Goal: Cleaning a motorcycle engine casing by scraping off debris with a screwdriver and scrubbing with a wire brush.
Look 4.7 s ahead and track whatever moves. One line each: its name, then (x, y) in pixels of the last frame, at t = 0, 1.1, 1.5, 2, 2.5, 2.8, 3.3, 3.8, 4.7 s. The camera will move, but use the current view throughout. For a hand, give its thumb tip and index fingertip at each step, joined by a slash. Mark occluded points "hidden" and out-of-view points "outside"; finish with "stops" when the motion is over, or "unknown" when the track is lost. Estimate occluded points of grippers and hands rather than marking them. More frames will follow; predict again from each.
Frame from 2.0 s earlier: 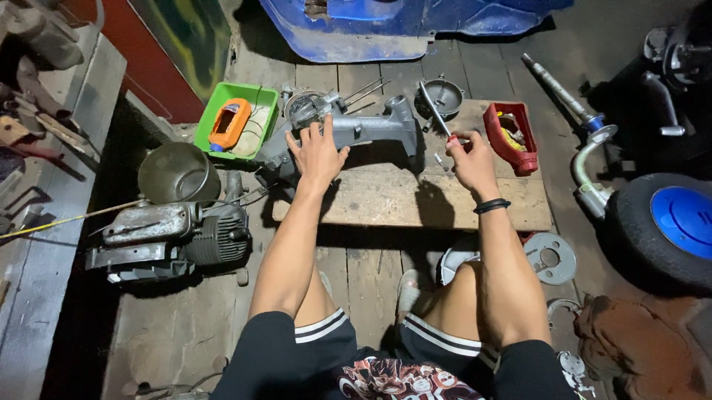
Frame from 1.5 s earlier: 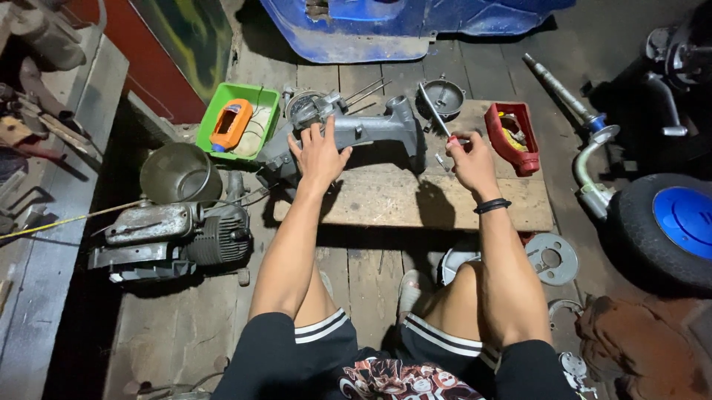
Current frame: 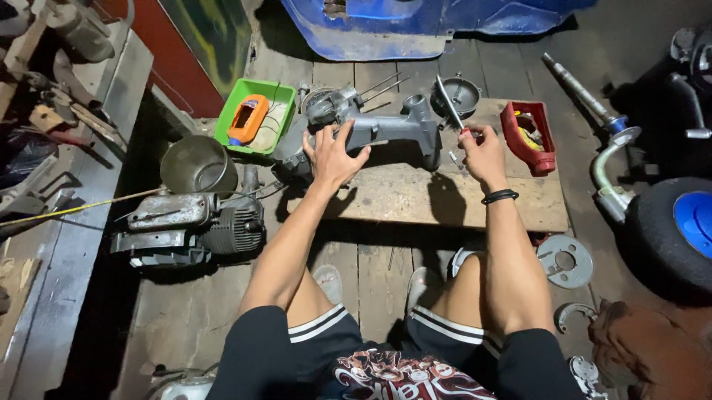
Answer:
silver engine casing: (358, 129) (352, 137) (353, 140) (356, 142) (355, 148) stops
red-handled wire brush: (453, 109) (483, 98) (475, 97) (479, 98) (472, 95) (472, 94) (468, 97) (465, 104) (466, 104)
left hand: (367, 148)/(352, 122) (371, 186)/(362, 150) (364, 193)/(366, 160) (365, 196)/(368, 165) (368, 200)/(371, 171) (368, 201)/(372, 171) (292, 125)/(273, 100) (318, 125)/(301, 120) (316, 122)/(308, 123)
right hand: (463, 137)/(468, 131) (474, 127)/(490, 114) (456, 129)/(477, 109) (452, 130)/(477, 108) (447, 134)/(472, 105) (447, 135)/(471, 105) (447, 142)/(468, 110) (446, 148)/(466, 116) (448, 149)/(469, 118)

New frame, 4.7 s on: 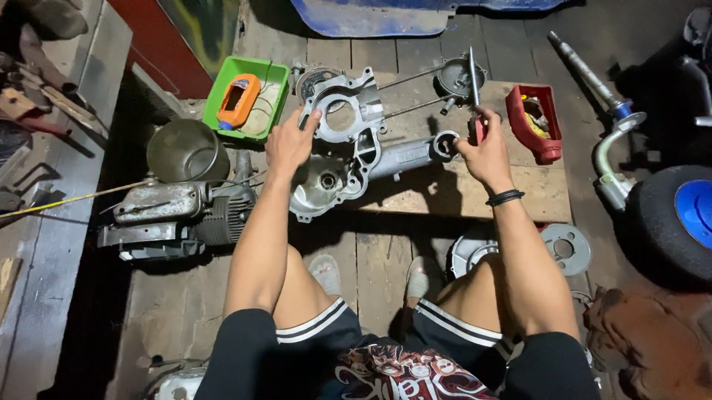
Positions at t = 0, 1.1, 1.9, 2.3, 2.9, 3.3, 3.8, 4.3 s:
red-handled wire brush: (475, 92) (482, 75) (418, 106) stops
right hand: (454, 140)/(477, 107) (476, 119)/(493, 93) (443, 133)/(446, 118) stops

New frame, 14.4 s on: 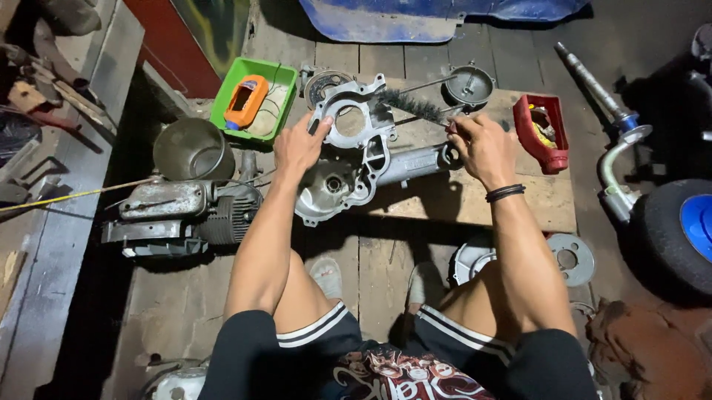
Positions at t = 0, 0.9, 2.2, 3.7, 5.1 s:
red-handled wire brush: (425, 111) (422, 110) (424, 108) (426, 112) (534, 82)
right hand: (453, 139)/(455, 125) (451, 138)/(451, 122) (451, 138)/(452, 123) (452, 139)/(454, 125) (519, 119)/(540, 112)

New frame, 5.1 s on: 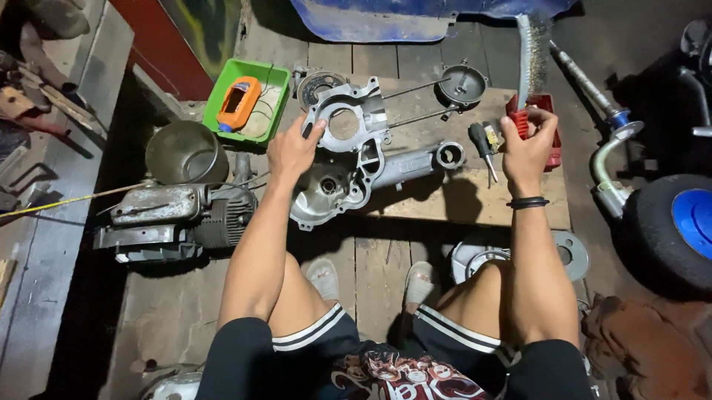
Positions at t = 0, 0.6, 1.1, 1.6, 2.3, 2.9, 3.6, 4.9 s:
red-handled wire brush: (527, 80) (533, 77) (522, 76) (524, 77) (535, 85) (528, 92) (514, 92) (487, 67)
left hand: (322, 123)/(309, 121) (324, 129)/(310, 125) (326, 134)/(310, 127) (323, 131)/(309, 127) (320, 123)/(309, 124) (320, 123)/(309, 122) (330, 115)/(314, 97) (322, 86)/(309, 80)
right hand: (513, 117)/(534, 111) (522, 115)/(521, 110) (515, 114)/(511, 112) (519, 116)/(513, 114) (527, 123)/(526, 116) (501, 129)/(523, 113) (487, 132)/(511, 109) (460, 109)/(488, 88)

